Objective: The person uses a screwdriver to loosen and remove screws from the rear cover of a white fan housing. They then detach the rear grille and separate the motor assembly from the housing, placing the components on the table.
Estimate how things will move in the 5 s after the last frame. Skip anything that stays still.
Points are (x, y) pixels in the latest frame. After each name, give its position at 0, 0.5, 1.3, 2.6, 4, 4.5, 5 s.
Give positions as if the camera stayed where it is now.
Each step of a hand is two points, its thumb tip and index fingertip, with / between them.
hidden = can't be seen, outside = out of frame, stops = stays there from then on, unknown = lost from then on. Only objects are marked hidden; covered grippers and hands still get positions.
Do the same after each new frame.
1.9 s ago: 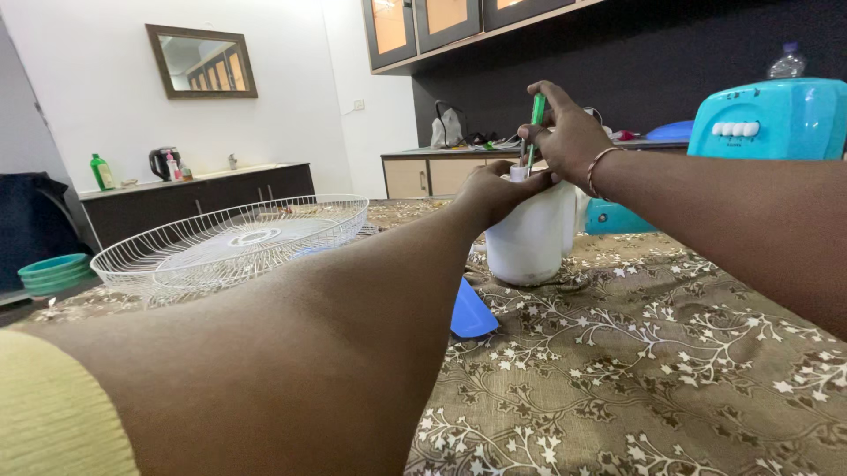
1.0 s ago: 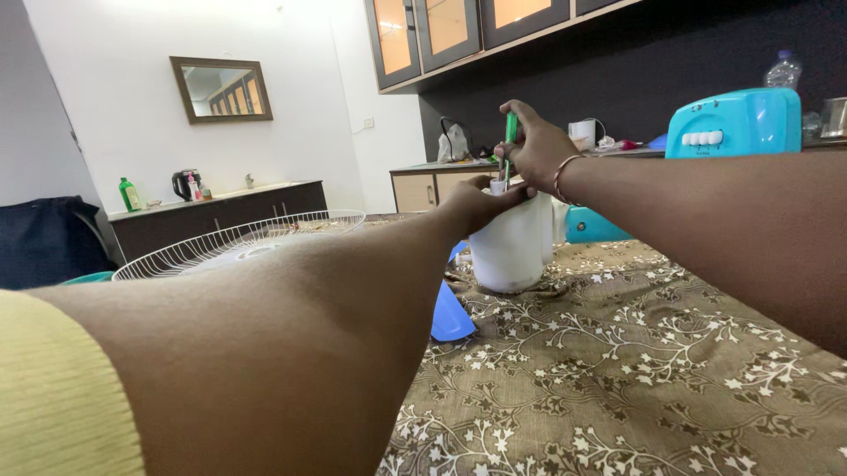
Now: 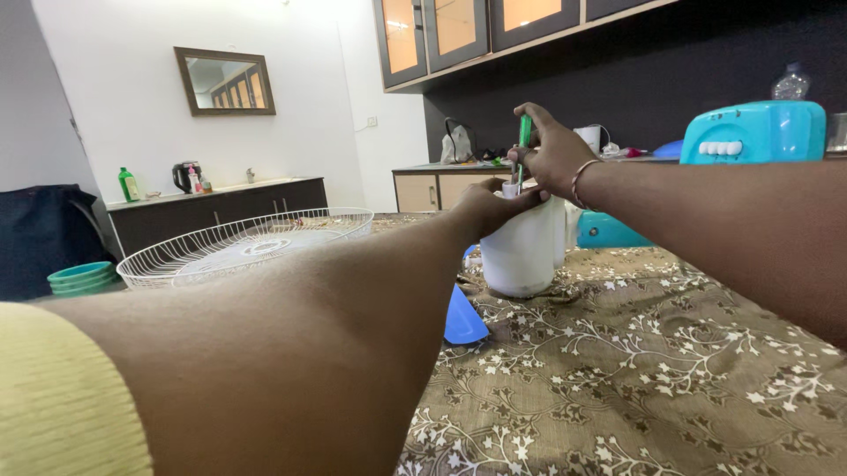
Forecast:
left hand: (544, 199)/(504, 193) (546, 196)/(514, 193) (547, 203)/(504, 187) (547, 203)/(480, 174) (566, 228)/(478, 179) (564, 234)/(482, 191) (562, 233)/(479, 181)
right hand: (512, 154)/(517, 115) (515, 155)/(517, 111) (511, 158)/(514, 116) (510, 139)/(496, 112) (502, 135)/(504, 111) (521, 133)/(514, 103) (515, 139)/(510, 100)

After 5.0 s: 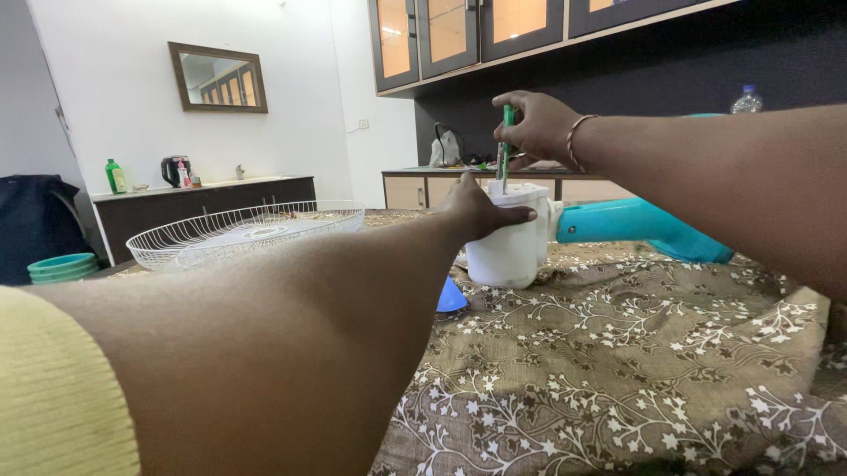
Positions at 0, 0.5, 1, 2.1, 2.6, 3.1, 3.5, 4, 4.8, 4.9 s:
green-handled screwdriver: (507, 138) (500, 138) (507, 139) (510, 137) (508, 138) (512, 138) (510, 134) (510, 135) (544, 152) (542, 148)
right hand: (494, 137)/(491, 104) (496, 137)/(495, 98) (501, 137)/(494, 109) (508, 132)/(493, 103) (507, 131)/(492, 107) (510, 141)/(500, 107) (506, 135)/(492, 102) (507, 130)/(495, 106) (544, 139)/(546, 117) (543, 135)/(549, 112)

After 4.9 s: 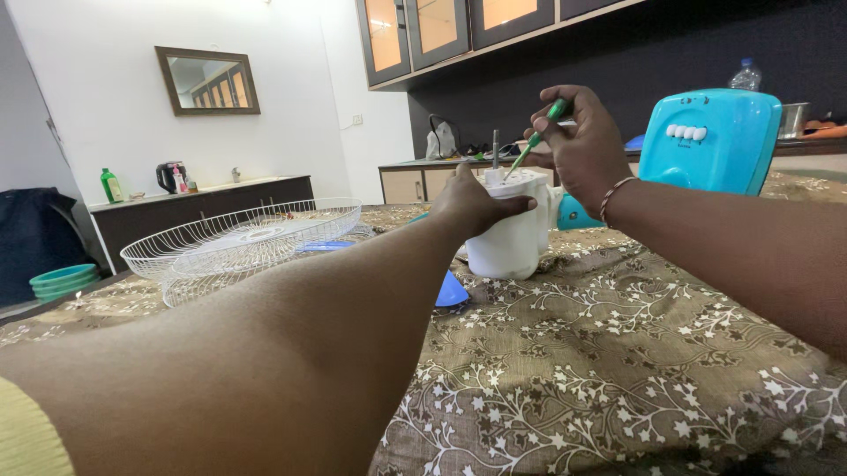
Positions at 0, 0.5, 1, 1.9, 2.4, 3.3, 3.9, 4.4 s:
green-handled screwdriver: (537, 135) (530, 157) (534, 167) (543, 154) (542, 166) (546, 175) (563, 152) (529, 152)
left hand: (535, 208)/(462, 172) (534, 210)/(463, 176) (534, 207)/(461, 173) (537, 208)/(460, 167) (536, 206)/(462, 170) (496, 179)/(502, 177) stops
right hand: (538, 121)/(543, 97) (527, 157)/(525, 145) (531, 178)/(529, 158) (538, 133)/(558, 130) (533, 165)/(542, 153) (529, 184)/(544, 173) (560, 141)/(571, 133) (525, 161)/(518, 152)

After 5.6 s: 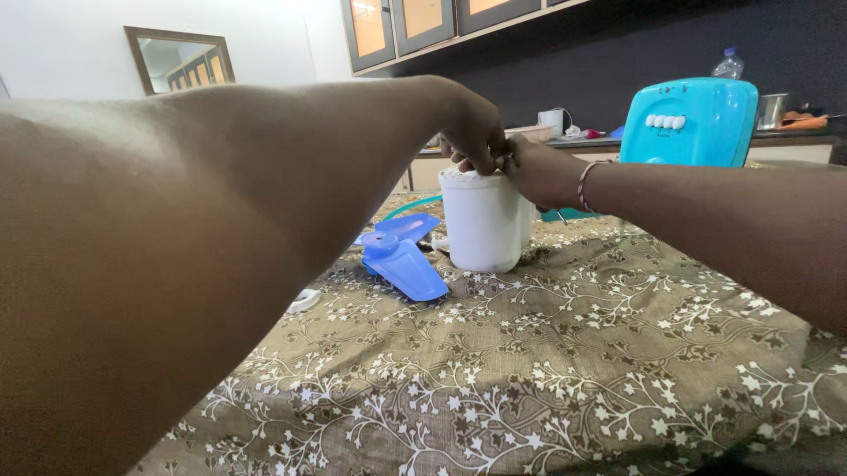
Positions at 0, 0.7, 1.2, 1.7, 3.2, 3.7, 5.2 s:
green-handled screwdriver: hidden (572, 201) hidden hidden hidden (544, 120) (485, 121)
left hand: (488, 175)/(480, 172) (487, 175)/(468, 171) (464, 162)/(445, 169) (348, 217)/(334, 226) (446, 161)/(414, 155) (507, 182)/(455, 162) (509, 213)/(459, 171)
right hand: (499, 161)/(505, 158) (512, 168)/(514, 171) (488, 168)/(493, 151) (486, 160)/(490, 154) (490, 166)/(494, 158) (527, 105)/(518, 104) (474, 99)/(482, 95)

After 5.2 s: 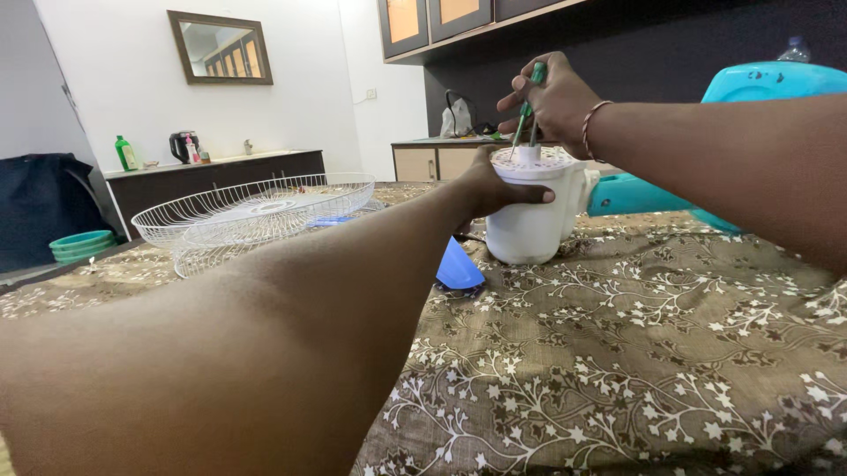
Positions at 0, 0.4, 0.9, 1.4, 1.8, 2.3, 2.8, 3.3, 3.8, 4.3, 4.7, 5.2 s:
green-handled screwdriver: (527, 103) (523, 103) (519, 103) (511, 103) (505, 101) (510, 104) (509, 103) (507, 103) (496, 116) (510, 80) (519, 101) (510, 103)
right hand: (518, 80)/(526, 76) (511, 81)/(518, 77) (507, 81)/(512, 76) (495, 92)/(499, 70) (490, 85)/(487, 65) (504, 88)/(490, 69) (502, 93)/(495, 67) (501, 88)/(488, 68) (488, 129)/(489, 116) (505, 85)/(504, 42) (511, 102)/(516, 62) (497, 104)/(504, 73)

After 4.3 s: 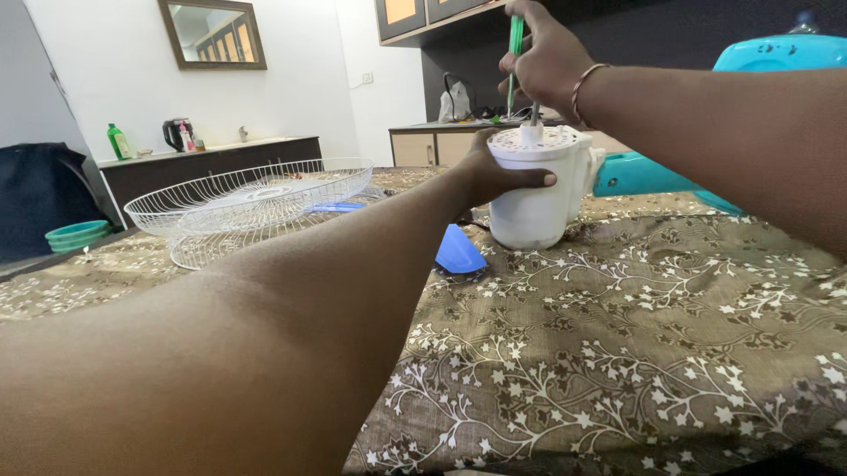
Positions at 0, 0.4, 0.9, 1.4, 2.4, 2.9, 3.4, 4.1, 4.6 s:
green-handled screwdriver: (513, 56) (523, 78) (513, 80) (510, 77) (513, 80) (508, 79) (502, 81) (509, 88) (516, 76)
left hand: (550, 182)/(500, 129) (551, 181)/(496, 130) (552, 180)/(495, 131) (550, 142)/(489, 138) (548, 146)/(483, 138) (547, 150)/(490, 137) (551, 147)/(491, 135) (554, 151)/(496, 134) (547, 146)/(487, 139)
right hand: (508, 61)/(507, 15) (515, 79)/(520, 36) (500, 81)/(508, 48) (507, 69)/(496, 37) (508, 62)/(497, 45) (499, 70)/(490, 38) (480, 69)/(488, 65) (502, 86)/(495, 47) (520, 73)/(515, 40)

